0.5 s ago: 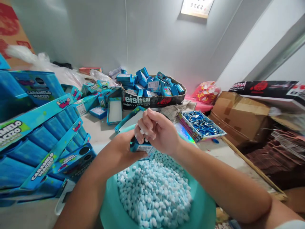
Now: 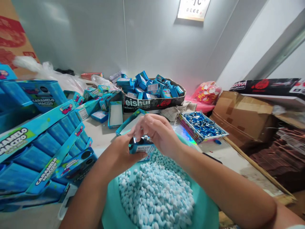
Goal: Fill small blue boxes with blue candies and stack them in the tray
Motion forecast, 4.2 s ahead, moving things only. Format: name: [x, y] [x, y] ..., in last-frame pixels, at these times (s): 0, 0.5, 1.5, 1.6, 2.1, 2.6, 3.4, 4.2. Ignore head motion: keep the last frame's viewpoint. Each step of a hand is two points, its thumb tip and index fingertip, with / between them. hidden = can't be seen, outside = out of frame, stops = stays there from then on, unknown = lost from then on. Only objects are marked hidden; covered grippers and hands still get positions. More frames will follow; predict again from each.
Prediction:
small blue candy box: [141, 147] [138, 142] [134, 138] [134, 138] [132, 140] [126, 131] [132, 135] [142, 153]
left hand: [146, 152]/[144, 137] [144, 147]/[139, 135] [138, 145]/[134, 135] [138, 146]/[135, 135] [140, 147]/[137, 135] [134, 135]/[124, 125] [138, 140]/[131, 130] [145, 160]/[144, 146]
right hand: [145, 117]/[148, 136] [139, 118]/[127, 121] [145, 131]/[141, 136] [146, 132]/[140, 136] [133, 135]/[133, 134] [143, 181]/[134, 173] [151, 226]/[145, 213] [132, 126]/[137, 126]

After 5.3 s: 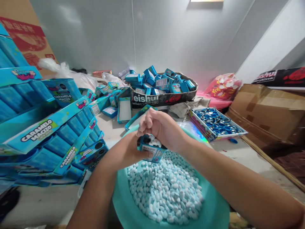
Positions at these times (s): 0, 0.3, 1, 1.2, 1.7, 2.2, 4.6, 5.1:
small blue candy box: [151, 149] [147, 139] [140, 134] [139, 135] [141, 134] [140, 136] hidden [144, 145]
left hand: [153, 153]/[155, 140] [151, 144]/[146, 132] [147, 140]/[141, 132] stops
right hand: [147, 109]/[153, 127] [155, 102]/[154, 116] [146, 128]/[143, 132] [145, 129]/[141, 135] [150, 125]/[147, 129] [143, 128]/[139, 131] unknown

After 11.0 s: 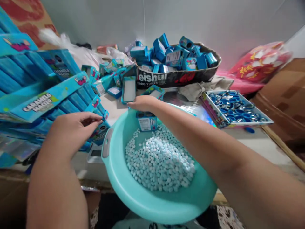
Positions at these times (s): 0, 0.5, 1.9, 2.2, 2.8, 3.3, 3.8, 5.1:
small blue candy box: [100, 132] [100, 132] [100, 132] [100, 132] [100, 132] [100, 132] [100, 132] [83, 81]
left hand: [98, 124]/[99, 120] [106, 119]/[101, 112] unknown
right hand: [126, 104]/[135, 106] [126, 104]/[135, 105] [128, 104]/[140, 107] [127, 104]/[139, 108] [127, 105]/[136, 109] [126, 105]/[136, 110] [126, 105]/[136, 109] [64, 80]/[55, 59]

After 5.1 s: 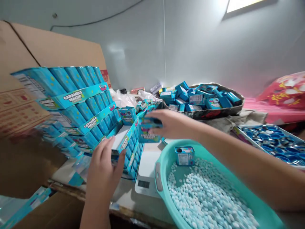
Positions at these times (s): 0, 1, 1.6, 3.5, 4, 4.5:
small blue candy box: [152, 130] [124, 120] stops
small blue candy box: [184, 156] [184, 156] [183, 153] [147, 156] stops
small blue candy box: hidden hidden hidden [191, 155] [179, 146] [181, 147]
left hand: [123, 151]/[117, 140] [126, 155]/[124, 148] [125, 151]/[123, 145] [198, 158]/[187, 148] [186, 152]/[175, 147] [184, 152]/[175, 145]
right hand: [147, 132]/[142, 121] [130, 129]/[126, 117] [187, 153]/[180, 148] [203, 164]/[199, 151] [194, 220]/[177, 196] [170, 184]/[166, 179]

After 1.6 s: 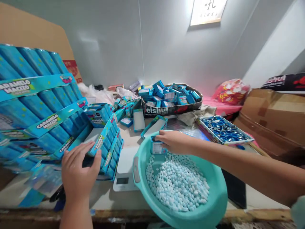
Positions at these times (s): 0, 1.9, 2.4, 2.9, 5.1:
small blue candy box: [159, 146] [126, 154] stops
small blue candy box: hidden [165, 146] [155, 140] [157, 140] hidden
left hand: [100, 151]/[97, 144] [171, 147]/[162, 141] [161, 144]/[152, 141] [159, 144]/[152, 139] unknown
right hand: [162, 145]/[157, 141] [175, 152]/[172, 142] [168, 201]/[155, 186] [148, 175]/[145, 172] unknown

